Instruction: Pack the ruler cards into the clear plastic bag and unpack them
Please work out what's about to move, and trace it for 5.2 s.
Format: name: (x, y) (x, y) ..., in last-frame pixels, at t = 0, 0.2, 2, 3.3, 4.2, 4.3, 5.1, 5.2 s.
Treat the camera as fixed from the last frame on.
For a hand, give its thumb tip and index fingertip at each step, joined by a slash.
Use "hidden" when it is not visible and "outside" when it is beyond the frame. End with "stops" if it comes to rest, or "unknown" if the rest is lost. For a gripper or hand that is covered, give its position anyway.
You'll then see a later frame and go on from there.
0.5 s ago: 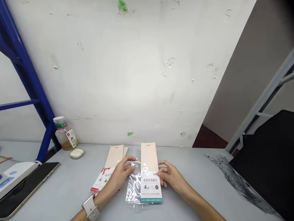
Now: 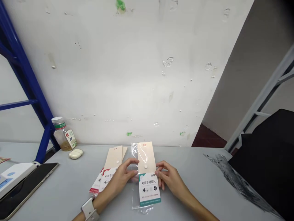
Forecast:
teal ruler card: (148, 174) (147, 175) (115, 166) (141, 169) (139, 165) stops
red ruler card: (110, 168) (110, 168) (110, 168) (141, 194) (139, 188) (139, 187) hidden hidden
clear plastic bag: (143, 177) (144, 178) (117, 169) (141, 171) (139, 167) stops
left hand: (140, 170)/(140, 164) (142, 171)/(141, 165) (116, 158)/(115, 149) (140, 199)/(143, 166) unknown
right hand: (155, 170)/(155, 169) (153, 171)/(154, 170) (156, 170)/(155, 174) (157, 167)/(155, 161) (151, 155)/(149, 152) (151, 156)/(149, 152) (154, 160)/(153, 152) (152, 163)/(152, 153)

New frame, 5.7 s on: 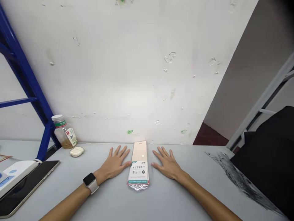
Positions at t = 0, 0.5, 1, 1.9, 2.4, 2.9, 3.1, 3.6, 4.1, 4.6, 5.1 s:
right hand: (152, 163)/(153, 151) (152, 164)/(153, 151) (152, 164)/(153, 150) (152, 165)/(152, 151) (152, 163)/(153, 151) (153, 162)/(153, 151) (152, 165)/(153, 151) (152, 165)/(152, 151) (153, 165)/(153, 150) (150, 162)/(149, 162) (148, 163)/(146, 163)

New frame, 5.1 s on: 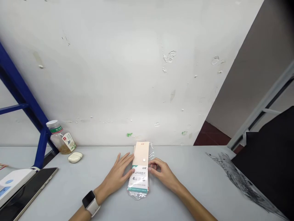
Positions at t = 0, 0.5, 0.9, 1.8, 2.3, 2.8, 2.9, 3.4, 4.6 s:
teal ruler card: (140, 166) (141, 169) (149, 164) (161, 166) (161, 162) stops
red ruler card: hidden hidden (137, 170) (137, 170) (138, 165) (139, 168) (140, 168) (144, 167) (161, 168)
clear plastic bag: (141, 169) (141, 171) (138, 166) (115, 173) (115, 171) (115, 171) (115, 171) (115, 171) hidden
clear plastic bag: hidden hidden hidden (139, 171) (141, 168) (140, 171) (139, 171) (135, 171) (116, 173)
left hand: (134, 170)/(136, 156) (135, 171)/(137, 162) (131, 166)/(134, 158) (125, 165)/(127, 161) (131, 167)/(133, 160) (132, 166)/(133, 158) (131, 166)/(133, 159) (130, 165)/(133, 158) (114, 161)/(116, 159)
right hand: (148, 168)/(147, 168) (151, 166)/(152, 170) (157, 162)/(159, 166) (159, 162)/(160, 168) (148, 170)/(148, 172) (149, 168)/(150, 174) (150, 169)/(151, 174) (153, 162)/(157, 170) (167, 159)/(168, 161)

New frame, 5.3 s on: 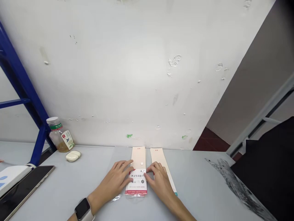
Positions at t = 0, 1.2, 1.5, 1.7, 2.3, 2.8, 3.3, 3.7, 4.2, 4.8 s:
red ruler card: (138, 171) (140, 170) (146, 167) (147, 167) (164, 170) (163, 171) (162, 166) stops
red ruler card: hidden (136, 172) (136, 172) (136, 172) (136, 172) (136, 172) (136, 172) (136, 172) (138, 172) (139, 165)
clear plastic bag: (137, 173) (141, 173) (135, 171) (130, 170) (115, 174) (119, 172) stops
clear plastic bag: hidden hidden hidden hidden (137, 174) (137, 174) (137, 174) (137, 174) (138, 174) (139, 168)
left hand: (131, 178)/(135, 172) (132, 168)/(133, 163) (129, 166)/(130, 163) (126, 164)/(129, 161) (113, 160)/(113, 163) (128, 172)/(126, 163) (129, 178)/(130, 166) (130, 178)/(130, 168) (131, 179)/(131, 168) (131, 165)/(131, 166)
right hand: (147, 173)/(146, 174) (149, 167)/(148, 175) (153, 163)/(155, 171) (155, 162)/(157, 170) (170, 166)/(175, 169) (164, 163)/(165, 168) (148, 175)/(144, 173) (149, 174)/(145, 174) (147, 175)/(145, 173) (147, 170)/(147, 172)

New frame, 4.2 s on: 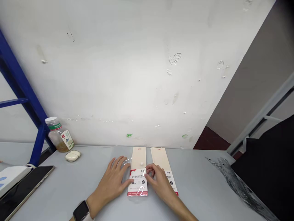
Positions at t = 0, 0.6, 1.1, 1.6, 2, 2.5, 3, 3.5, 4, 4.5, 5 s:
red ruler card: (163, 168) (163, 168) (163, 168) (163, 168) (163, 168) (163, 168) (166, 193) (159, 194) hidden hidden hidden
red ruler card: (139, 171) (139, 165) (140, 167) (142, 167) (158, 159) (162, 169) (159, 169) (153, 169) (151, 168) stops
clear plastic bag: (138, 174) (139, 168) (141, 170) (136, 172) (126, 169) (116, 175) (119, 173) (127, 174) (128, 173) stops
left hand: (132, 179)/(131, 167) (131, 164)/(131, 166) (134, 169)/(131, 166) (129, 167)/(129, 152) (121, 158)/(124, 153) (115, 158)/(116, 159) (116, 160)/(116, 159) (122, 163)/(123, 162) (123, 163)/(124, 162) (124, 165)/(125, 160) (132, 184)/(136, 163)
right hand: (147, 175)/(145, 172) (147, 169)/(148, 171) (148, 168)/(148, 168) (150, 168)/(149, 158) (163, 159)/(162, 152) (170, 168)/(167, 168) (167, 161)/(165, 158) (161, 183)/(158, 159) (159, 198)/(150, 166) (156, 171)/(153, 161) (148, 183)/(148, 163)

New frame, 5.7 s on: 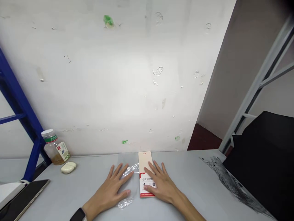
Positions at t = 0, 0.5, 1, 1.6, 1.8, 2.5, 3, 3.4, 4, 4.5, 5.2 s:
red ruler card: (147, 174) (147, 174) (147, 174) (147, 174) (147, 174) (147, 174) (149, 175) (147, 181) (145, 189) (135, 193) (118, 185)
clear plastic bag: (127, 179) (127, 179) (127, 179) (127, 179) (127, 179) (128, 181) (126, 185) (126, 189) (127, 195) (126, 198) (118, 187)

